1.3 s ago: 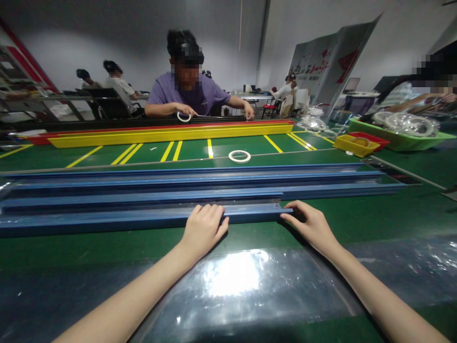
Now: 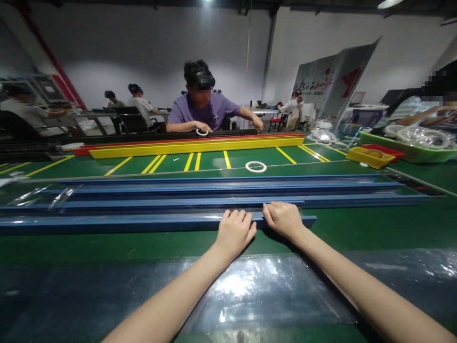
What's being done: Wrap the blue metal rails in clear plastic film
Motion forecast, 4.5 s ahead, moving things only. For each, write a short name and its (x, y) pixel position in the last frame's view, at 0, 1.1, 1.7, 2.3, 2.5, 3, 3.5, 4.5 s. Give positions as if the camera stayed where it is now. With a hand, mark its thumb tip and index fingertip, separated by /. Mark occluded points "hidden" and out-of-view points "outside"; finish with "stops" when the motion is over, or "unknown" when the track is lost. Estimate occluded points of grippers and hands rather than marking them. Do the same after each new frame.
long blue metal rail: (157, 220) (186, 221) (194, 221) stops
right hand: (264, 206)/(269, 215) (305, 203)/(310, 215) stops

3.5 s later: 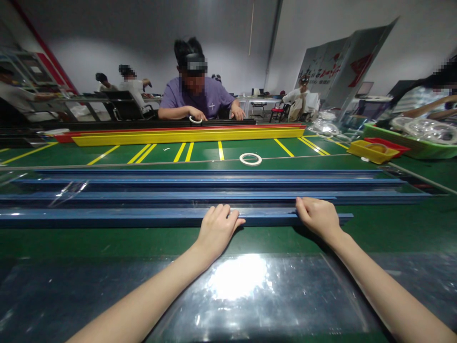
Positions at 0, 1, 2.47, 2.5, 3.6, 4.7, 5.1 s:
right hand: (296, 200)/(302, 215) (296, 200)/(302, 214) (294, 201)/(302, 214) (294, 201)/(301, 214) (279, 218)/(274, 211) (282, 215)/(278, 211) (282, 215)/(278, 212)

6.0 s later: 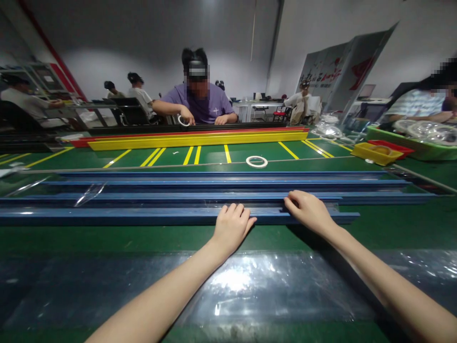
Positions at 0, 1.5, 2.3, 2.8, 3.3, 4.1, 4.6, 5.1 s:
long blue metal rail: (181, 215) (200, 215) (206, 216) stops
right hand: (285, 198)/(293, 209) (292, 204)/(298, 213) (289, 205)/(293, 212) (287, 211)/(286, 211) stops

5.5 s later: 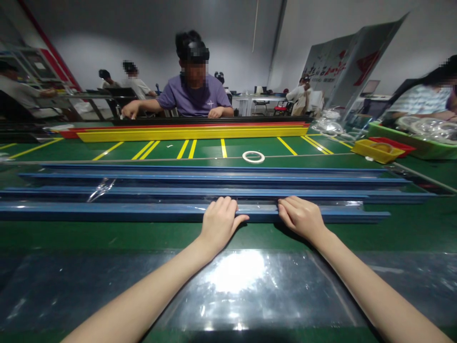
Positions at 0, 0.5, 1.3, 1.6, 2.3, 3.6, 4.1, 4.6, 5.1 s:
long blue metal rail: (195, 212) (189, 212) (183, 212) (185, 212) (204, 212) (213, 213) stops
right hand: (280, 207)/(280, 211) (278, 199)/(283, 209) (256, 200)/(263, 207) (261, 197)/(266, 207) (288, 198)/(293, 210) (286, 208)/(282, 208) (281, 212)/(279, 210) stops

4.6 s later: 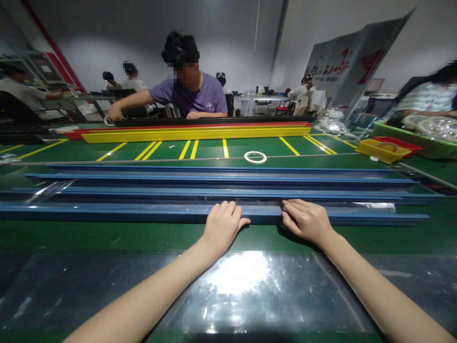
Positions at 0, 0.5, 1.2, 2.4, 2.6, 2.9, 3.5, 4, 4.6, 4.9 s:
long blue metal rail: (214, 213) (214, 214) (214, 213) (203, 213) (201, 214) (200, 213) (206, 214) (221, 214) (226, 214) (226, 214)
left hand: (248, 220)/(237, 217) (248, 220)/(236, 217) (248, 219)/(237, 217) (249, 221)/(242, 210) (250, 221)/(243, 209) (250, 220)/(242, 211) (255, 228)/(251, 214) (250, 218)/(242, 211) (250, 218)/(238, 217) (250, 219)/(238, 217)
right hand: (284, 214)/(282, 212) (284, 213)/(283, 213) (284, 214)/(282, 212) (282, 201)/(289, 210) (268, 200)/(275, 210) (258, 200)/(262, 210) (266, 201)/(270, 208) (288, 201)/(293, 211) stops

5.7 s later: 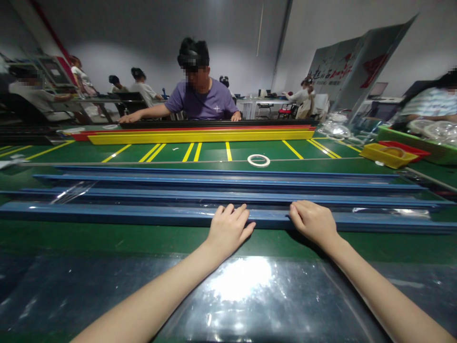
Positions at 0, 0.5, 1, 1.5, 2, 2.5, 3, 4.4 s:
long blue metal rail: (228, 217) (228, 217) (228, 217) (229, 217) (227, 217) (225, 217) (225, 218) (213, 217)
left hand: (254, 223)/(248, 215) (254, 224)/(248, 215) (253, 222)/(246, 213) (253, 223)/(245, 214) (253, 222)/(245, 217) (249, 223)/(242, 217) (225, 220)/(214, 218) (225, 221)/(216, 216)
right hand: (291, 207)/(296, 217) (291, 207)/(296, 216) (291, 207)/(296, 217) (291, 207)/(295, 217) (290, 207)/(295, 217) (290, 207)/(293, 217) (289, 208)/(292, 216) (235, 207)/(243, 213)

